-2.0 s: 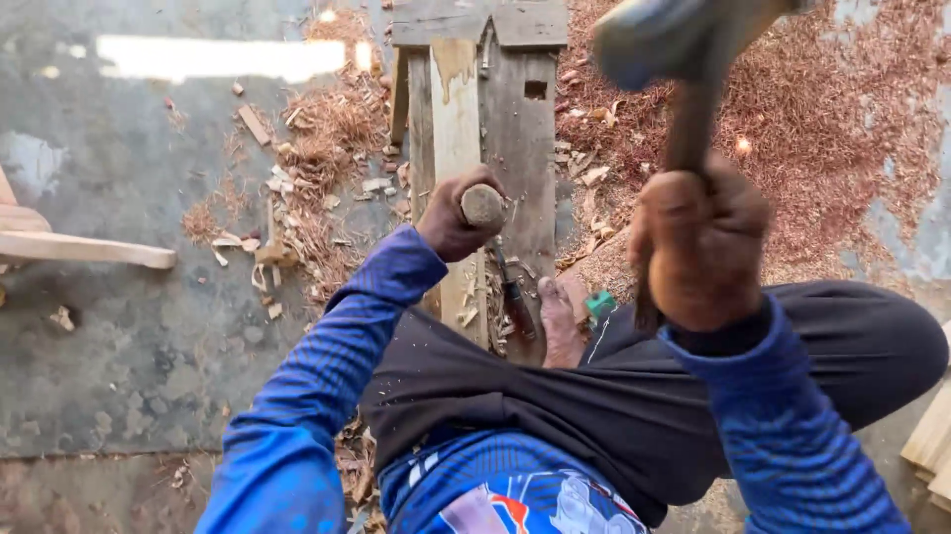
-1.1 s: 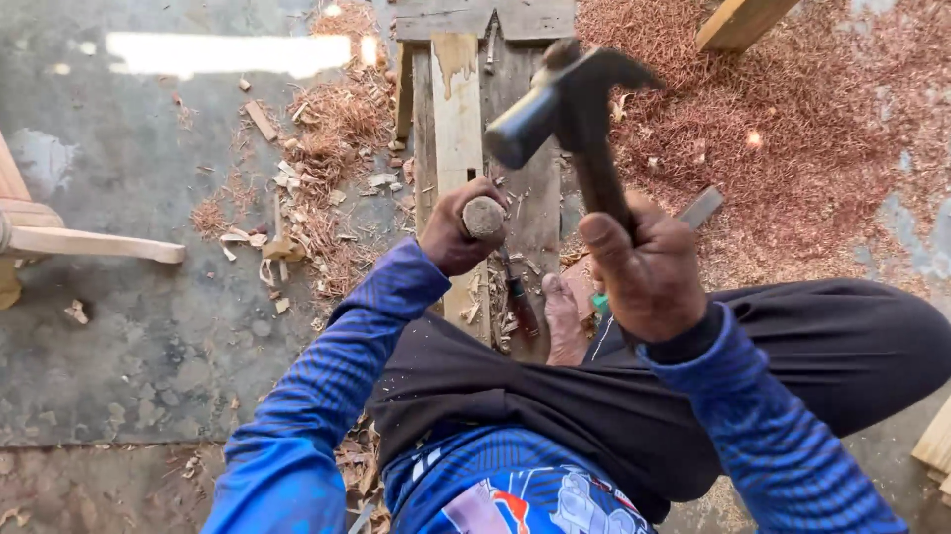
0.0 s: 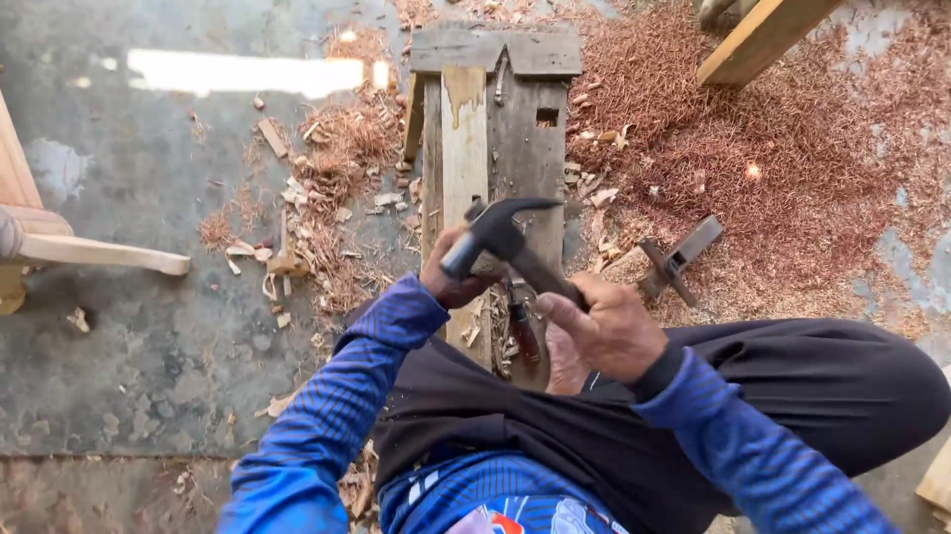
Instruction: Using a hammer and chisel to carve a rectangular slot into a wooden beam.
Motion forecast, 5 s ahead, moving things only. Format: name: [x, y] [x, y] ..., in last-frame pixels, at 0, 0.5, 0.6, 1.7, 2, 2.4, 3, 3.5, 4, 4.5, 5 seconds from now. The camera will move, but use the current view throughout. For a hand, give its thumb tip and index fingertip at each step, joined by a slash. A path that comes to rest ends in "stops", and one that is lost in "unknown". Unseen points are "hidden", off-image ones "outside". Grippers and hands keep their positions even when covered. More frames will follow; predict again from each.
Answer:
claw hammer with wooden handle: [528, 267] [931, 33] outside [851, 10] [812, 47] [741, 130] [591, 180] [496, 37] [473, 125] [488, 140] [501, 94]
wide chisel with worn wooden handle: [478, 264] [515, 264] [518, 219] [445, 167] stops
narrow chisel with orange handle: [520, 322] [520, 322] [520, 322] [547, 260] [557, 238] [430, 191] [437, 151] [448, 157] [450, 165] [458, 179] [456, 189]
left hand: [499, 273]/[480, 235] [549, 261]/[547, 240] [587, 210]/[577, 192] [548, 346]/[549, 344] [569, 248]/[566, 234] [431, 165]/[427, 156] [463, 145]/[456, 139] [482, 152]/[473, 155] [478, 161]/[474, 164] [480, 176]/[476, 179] [479, 178]/[477, 178]
right hand: [543, 310]/[571, 314] [902, 87]/[804, 123] [925, 75]/[819, 110] [869, 31]/[757, 96] [831, 68]/[741, 124] [704, 157]/[694, 197] [565, 223]/[576, 215] [480, 74]/[496, 69] [492, 145]/[501, 136] [514, 158]/[521, 145] [487, 120]/[489, 118]

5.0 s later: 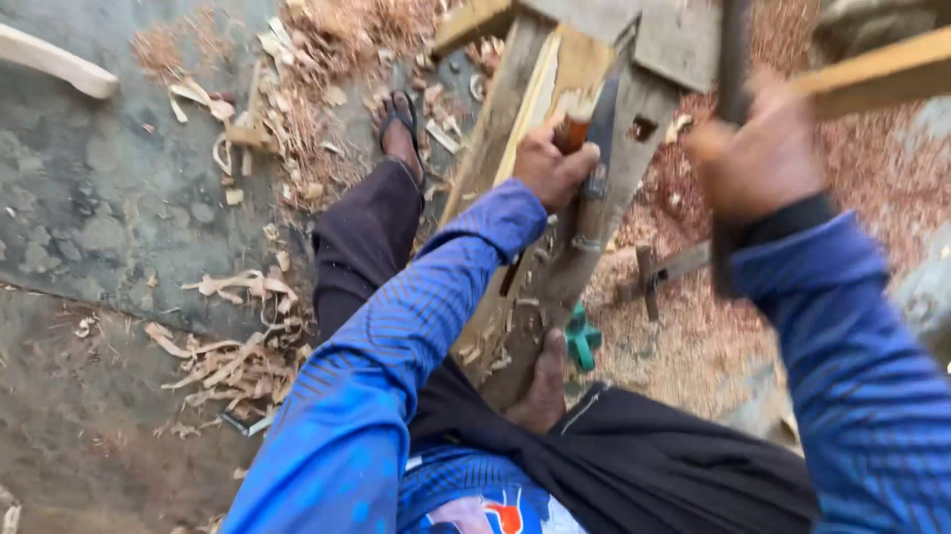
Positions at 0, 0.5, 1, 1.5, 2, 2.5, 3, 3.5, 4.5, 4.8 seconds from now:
claw hammer with wooden handle: [733, 96] [803, 150] [757, 149] [842, 108] [650, 136] [659, 119] [794, 121] [891, 421] outside outside
narrow chisel with orange handle: [565, 145] [580, 187] [578, 123] [578, 128] [579, 123] [569, 144] [568, 187] [567, 199] [521, 243] [511, 244]
left hand: [596, 140]/[589, 129] [611, 239]/[587, 232] [621, 130]/[608, 122] [616, 126]/[604, 111] [610, 128]/[605, 107] [590, 151]/[579, 135] [594, 188]/[589, 173] [582, 219]/[564, 199] [529, 253]/[521, 239] [513, 261]/[501, 243]
right hand: [689, 126]/[684, 105] [739, 203]/[763, 194] [701, 219]/[718, 208] [742, 140]/[766, 141] [695, 161]/[702, 163] [680, 172]/[693, 163] [738, 167]/[757, 162] [906, 366]/[904, 372] outside outside

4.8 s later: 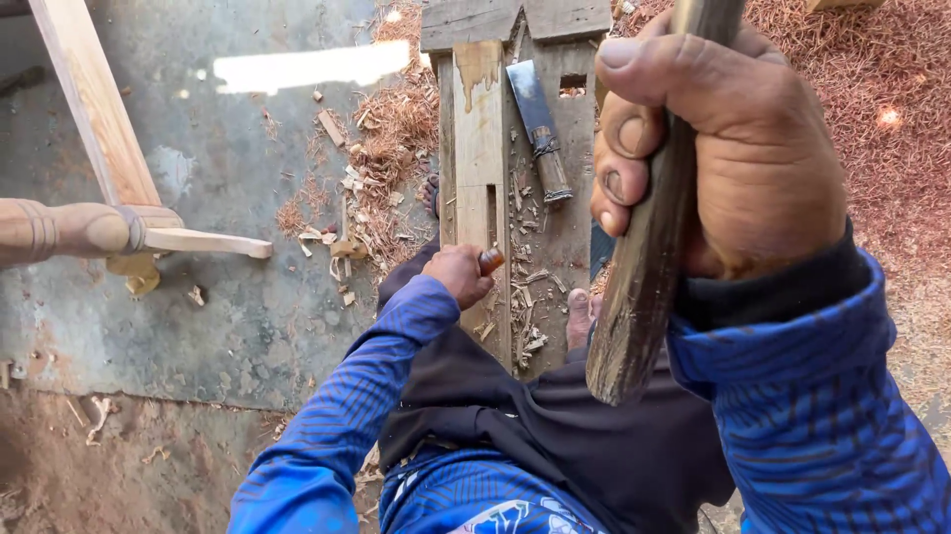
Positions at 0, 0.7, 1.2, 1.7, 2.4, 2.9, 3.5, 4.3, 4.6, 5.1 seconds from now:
claw hammer with wooden handle: [691, 74] [652, 98] [627, 63] [654, 100] [611, 41] [532, 144] [586, 123] [565, 119] [551, 117] [546, 104]
narrow chisel with orange handle: [483, 264] [490, 261] [466, 133] [498, 129] [498, 138] [500, 147] [509, 163] [475, 148] [479, 146] [479, 139]
left hand: [488, 276]/[478, 267] [496, 276]/[484, 268] [506, 105]/[502, 116] [537, 120]/[517, 131] [527, 125]/[521, 132] [525, 145]/[517, 140] [531, 162]/[521, 163] [506, 134]/[498, 147] [510, 132]/[498, 145] [501, 128]/[502, 132]
right hand: [631, 46]/[641, 59] [583, 59]/[612, 79] [564, 108]/[587, 108] [621, 136]/[637, 176] [555, 26]/[576, 58] [519, 168]/[533, 166] [557, 176]/[581, 165] [541, 165]/[559, 164] [531, 163]/[547, 160] [534, 152]/[552, 144]

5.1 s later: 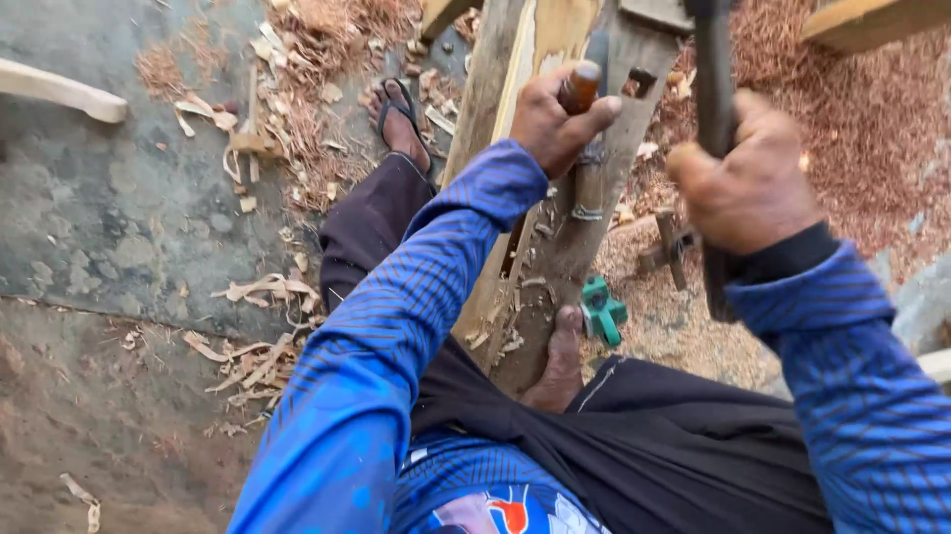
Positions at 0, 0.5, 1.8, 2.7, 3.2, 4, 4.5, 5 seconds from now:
claw hammer with wooden handle: [715, 119] [668, 106] [948, 277] [645, 174] [729, 114] [616, 186] [642, 240] [716, 245]
narrow chisel with orange handle: [574, 99] [566, 113] [557, 143] [572, 140] [572, 124] [554, 163] [540, 208] [553, 128]
left hand: [616, 103]/[602, 98] [601, 123]/[583, 109] [618, 124]/[591, 137] [610, 153]/[597, 144] [599, 150]/[585, 126] [592, 156]/[566, 155] [585, 215]/[565, 211] [610, 129]/[589, 131]
right hand: [671, 173]/[694, 170] [682, 157]/[701, 142] [831, 306]/[869, 315] [652, 215]/[665, 196] [665, 189]/[674, 157] [628, 233]/[632, 215] [621, 293]/[632, 287] [644, 279]/[669, 270]

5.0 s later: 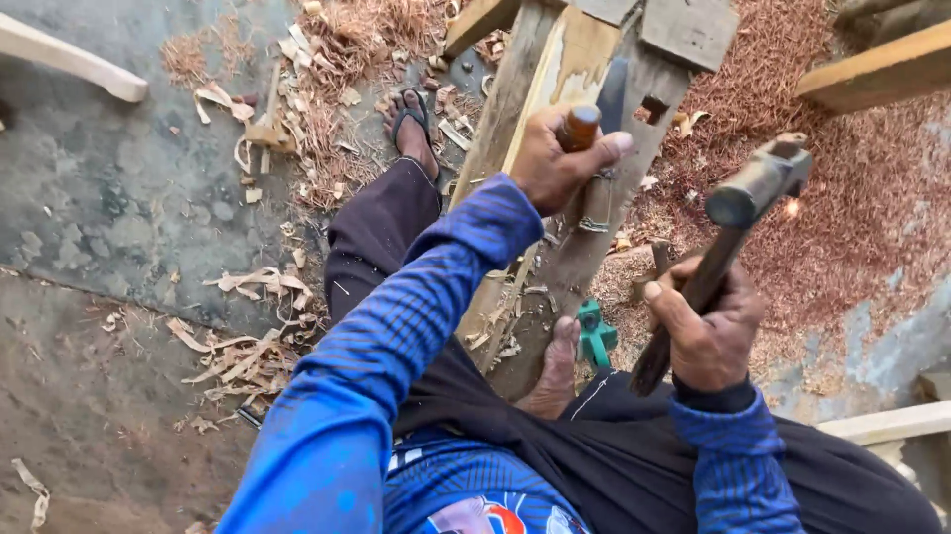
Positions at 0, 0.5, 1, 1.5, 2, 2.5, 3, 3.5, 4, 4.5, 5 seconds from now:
claw hammer with wooden handle: [721, 255] [818, 124] [818, 70] [627, 147] [721, 119] [704, 273] [927, 345] [917, 363] [828, 362] [582, 318] [599, 327]
narrow chisel with orange handle: [574, 139] [581, 135] [582, 128] [572, 129] [572, 166] [539, 225] [483, 227] [587, 204] [560, 209] [527, 266] [540, 261]
left hand: [627, 144]/[606, 146] [622, 139]/[608, 132] [613, 131]/[605, 116] [608, 145]/[597, 128] [599, 180]/[591, 167] [580, 245]/[555, 235] [540, 272]/[540, 234] [643, 216]/[615, 218] [612, 217]/[587, 221] [579, 269]/[583, 237] [576, 278]/[578, 249]
right hand: [652, 284]/[676, 277] [766, 161]/[818, 133] [755, 124]/[738, 111] [644, 180]/[625, 124] [672, 171]/[672, 76] [674, 329]/[708, 214] [855, 360]/[921, 265] [828, 383]/[851, 361] [763, 390]/[797, 334] [583, 354]/[580, 304] [589, 352]/[601, 293]

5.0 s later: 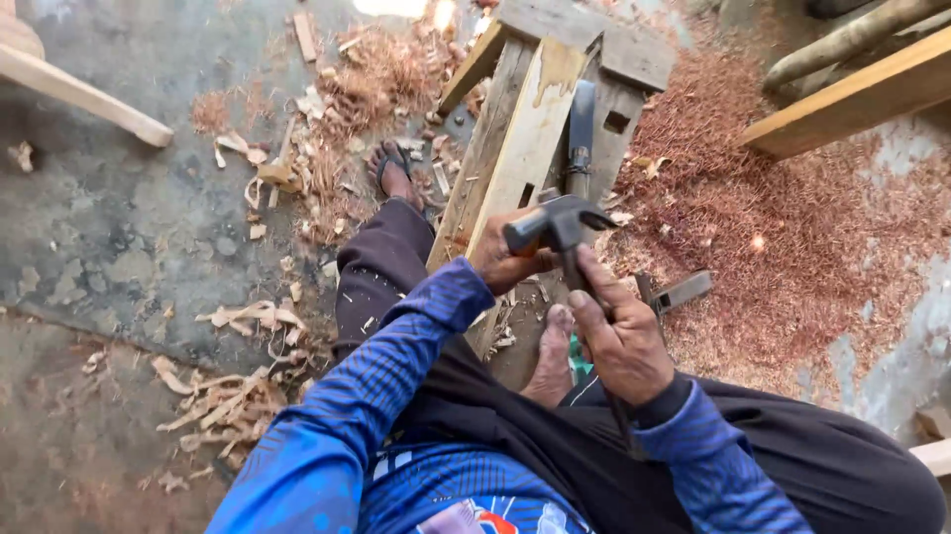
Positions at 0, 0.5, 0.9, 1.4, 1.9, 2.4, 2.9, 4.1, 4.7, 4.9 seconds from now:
claw hammer with wooden handle: [580, 282] [602, 356] [618, 352] [634, 307] [589, 282] [640, 312] [632, 320] [621, 272] [572, 275] [598, 290]
narrow chisel with orange handle: [523, 245] [514, 207] [518, 193] [536, 247] [513, 264] [533, 228] [545, 37] [535, 249] [519, 249] [515, 220]
left hand: [556, 257]/[555, 231] [560, 197]/[539, 207] [563, 198]/[542, 207] [577, 247]/[555, 252] [534, 269]/[541, 249] [567, 232]/[541, 234] [592, 23]/outside [561, 259]/[541, 249] [551, 268]/[543, 246] [553, 233]/[527, 221]
right hand: [574, 303]/[578, 254] [558, 355]/[564, 360] [601, 361]/[593, 358] [653, 320]/[607, 320] [606, 321]/[599, 333] [652, 318]/[622, 329] [648, 325]/[612, 327] [617, 286]/[607, 298] [568, 294]/[581, 324] [595, 305]/[583, 333]

